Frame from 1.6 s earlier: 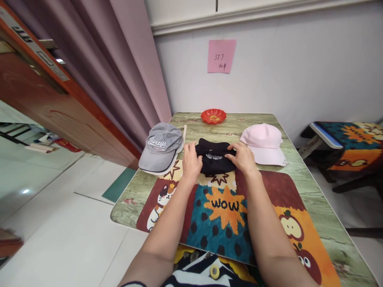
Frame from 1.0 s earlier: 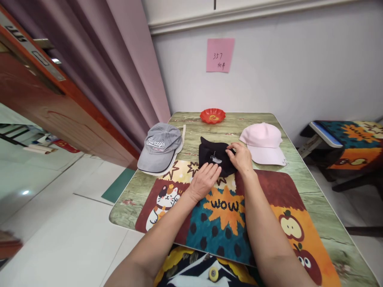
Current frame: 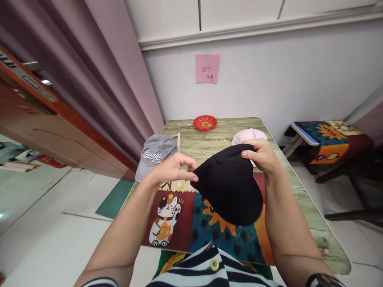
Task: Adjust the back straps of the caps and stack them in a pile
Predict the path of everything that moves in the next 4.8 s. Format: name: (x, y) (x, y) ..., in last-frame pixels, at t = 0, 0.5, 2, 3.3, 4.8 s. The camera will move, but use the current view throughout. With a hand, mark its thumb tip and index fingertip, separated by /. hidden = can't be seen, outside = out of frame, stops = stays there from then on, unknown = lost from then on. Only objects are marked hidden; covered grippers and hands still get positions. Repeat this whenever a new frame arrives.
black baseball cap: (230, 185) (223, 193) (268, 154) hidden (227, 195)
left hand: (201, 181)/(199, 179) (199, 168)/(206, 168) (217, 181)/(217, 180) (217, 174)/(214, 167) (237, 174)/(238, 176)
right hand: (238, 155)/(237, 154) (235, 152)/(227, 157) (297, 167)/(294, 161) unknown

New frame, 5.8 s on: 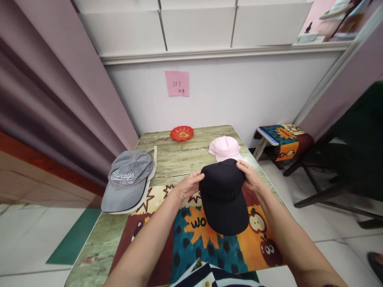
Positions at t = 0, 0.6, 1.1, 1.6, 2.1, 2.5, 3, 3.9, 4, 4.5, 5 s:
black baseball cap: (223, 194) (229, 150) (230, 153) (225, 156) stops
left hand: (206, 176)/(211, 173) (216, 140)/(214, 138) (219, 149)/(213, 143) (218, 170)/(212, 161) (213, 178)/(210, 167) (193, 204)/(195, 193) (176, 206)/(175, 195) (117, 203)/(106, 207) (118, 202)/(106, 207) (115, 204)/(104, 208) (119, 198)/(107, 200)
right hand: (236, 164)/(236, 167) (238, 132)/(241, 133) (238, 140)/(239, 135) (224, 142)/(232, 139) (225, 152)/(240, 143) (222, 164)/(236, 155) (223, 164)/(239, 155) (189, 191)/(189, 190) stops

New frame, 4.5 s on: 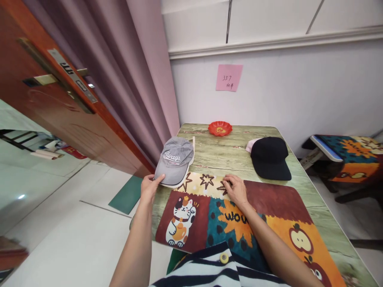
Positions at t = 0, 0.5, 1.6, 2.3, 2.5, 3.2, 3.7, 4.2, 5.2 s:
gray cap with white lettering: (174, 160) (174, 160) (221, 175) (226, 173) (230, 166) (225, 172) (224, 175) (224, 176) (225, 164)
left hand: (165, 174)/(156, 176) (168, 171)/(158, 170) (205, 186)/(207, 176) (205, 154)/(211, 158) (217, 164)/(215, 160) (218, 171)/(218, 172) (217, 172)/(216, 171) (218, 171)/(217, 171) (224, 151)/(223, 151)
right hand: (224, 181)/(223, 182) (224, 181)/(223, 182) (247, 165)/(235, 164) (250, 162)/(245, 159) (248, 164)/(249, 161) (233, 173)/(237, 176) (220, 180)/(232, 187) (237, 174)/(235, 179) (230, 151)/(231, 150)

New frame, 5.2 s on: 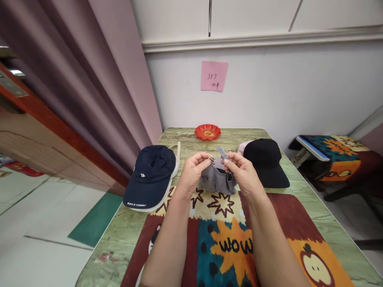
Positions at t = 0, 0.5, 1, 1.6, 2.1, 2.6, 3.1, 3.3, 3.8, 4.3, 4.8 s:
left hand: (215, 161)/(213, 160) (219, 163)/(216, 162) (221, 164)/(221, 158) (214, 159)/(213, 155) (219, 161)/(218, 157) (219, 163)/(218, 158) (216, 165)/(217, 160) (215, 165)/(215, 161) (216, 166)/(215, 163) (211, 163)/(215, 160) (213, 161)/(211, 168)
right hand: (222, 160)/(223, 159) (219, 159)/(220, 165) (219, 156)/(221, 162) (223, 153)/(224, 166) (221, 156)/(223, 166) (220, 158)/(224, 170) (219, 159)/(219, 164) (218, 158)/(218, 161) (217, 159)/(215, 158) (214, 166)/(211, 158) (214, 165)/(208, 161)

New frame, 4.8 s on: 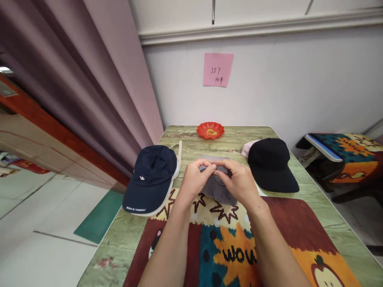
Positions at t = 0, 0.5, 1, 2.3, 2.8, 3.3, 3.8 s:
gray cap with white lettering: (217, 182) (218, 182) (215, 177) (213, 169) (214, 170) stops
left hand: (217, 165)/(214, 172) (220, 171)/(213, 175) (208, 160)/(204, 166) (207, 163)/(207, 168) (212, 158)/(212, 165) (221, 170)/(215, 169) (225, 171)/(219, 163)
right hand: (217, 170)/(211, 165) (219, 172)/(215, 166) (223, 188)/(226, 165) (217, 170)/(215, 164) (218, 171)/(217, 168) (226, 160)/(224, 165) (231, 157)/(227, 158)

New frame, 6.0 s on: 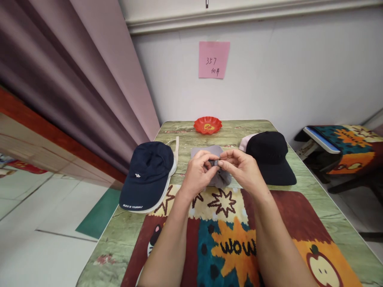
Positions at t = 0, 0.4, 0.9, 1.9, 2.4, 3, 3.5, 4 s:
left hand: (218, 166)/(220, 161) (216, 167)/(214, 161) (214, 163)/(211, 163) (201, 166)/(203, 166) (204, 164)/(205, 159) (205, 163)/(207, 166) (213, 171)/(213, 163) (219, 168)/(219, 161)
right hand: (217, 165)/(220, 159) (217, 167)/(213, 159) (217, 166)/(211, 159) (215, 166)/(212, 162) (214, 167)/(209, 162) (221, 160)/(225, 169) (216, 164)/(217, 170) (217, 163)/(217, 170)

